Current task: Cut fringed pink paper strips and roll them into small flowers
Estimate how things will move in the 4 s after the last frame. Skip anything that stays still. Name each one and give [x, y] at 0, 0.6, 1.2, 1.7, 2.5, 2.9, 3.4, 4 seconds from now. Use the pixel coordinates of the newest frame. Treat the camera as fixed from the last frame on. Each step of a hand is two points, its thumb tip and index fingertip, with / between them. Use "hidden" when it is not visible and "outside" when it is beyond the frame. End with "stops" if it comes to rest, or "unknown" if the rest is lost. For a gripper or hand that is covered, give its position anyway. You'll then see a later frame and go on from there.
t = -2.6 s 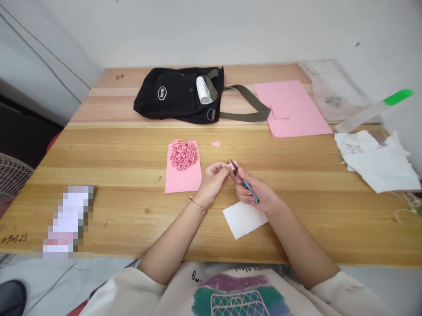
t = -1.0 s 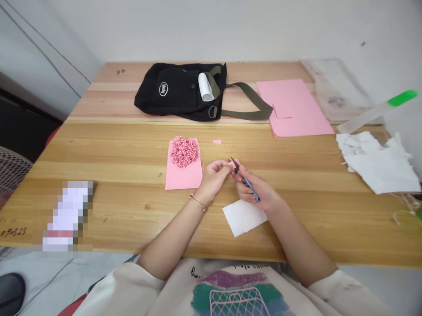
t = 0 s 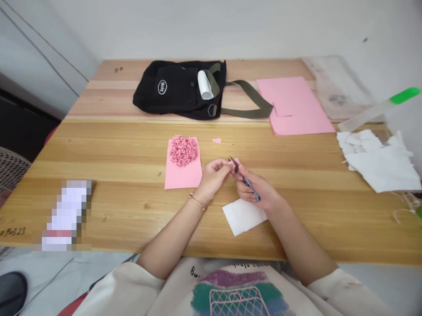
small pink paper strip: [232, 163] [232, 163] [233, 163] [233, 163] [232, 160] [263, 155] hidden hidden
blue-handled thread snips: [245, 179] [244, 179] [244, 180] [244, 180] [246, 182] [310, 175] hidden hidden
left hand: [233, 164]/[233, 171] [233, 164]/[232, 171] [233, 165]/[231, 172] [233, 165]/[232, 171] [231, 162]/[230, 167] [256, 157]/[254, 176] unknown
right hand: [238, 164]/[241, 179] [238, 164]/[241, 179] [238, 164]/[240, 180] [239, 165]/[240, 180] [242, 168]/[240, 181] [349, 156]/[278, 170] unknown

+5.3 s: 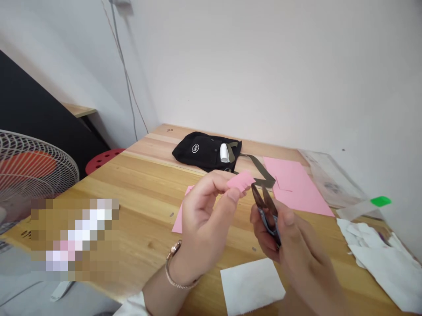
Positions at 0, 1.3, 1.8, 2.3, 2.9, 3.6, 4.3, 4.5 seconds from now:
small pink paper strip: [241, 183] [253, 196] stops
blue-handled thread snips: [267, 214] [267, 228] [267, 230] [265, 226] stops
left hand: [234, 187]/[239, 200] [247, 201]/[245, 217] [248, 202]/[243, 220] [248, 201]/[242, 219] [249, 202]/[245, 222] [248, 202]/[246, 222] [245, 203]/[245, 221] [244, 202]/[245, 220]
right hand: [280, 209]/[252, 227] [271, 210]/[249, 234] [271, 213]/[258, 243] [271, 216]/[255, 239] [272, 220]/[260, 246] [273, 218]/[263, 245] [271, 217]/[265, 247] [269, 216]/[265, 245]

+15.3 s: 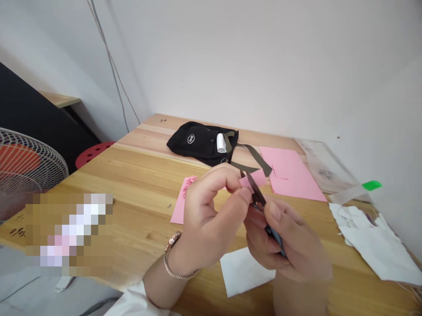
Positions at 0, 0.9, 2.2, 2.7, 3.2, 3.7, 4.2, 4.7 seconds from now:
left hand: [243, 188]/[245, 207] [247, 187]/[255, 207] [241, 188]/[252, 206] [241, 187]/[252, 206] [240, 189]/[252, 206] [240, 189]/[252, 207] [243, 192]/[258, 208] [242, 191]/[258, 210]

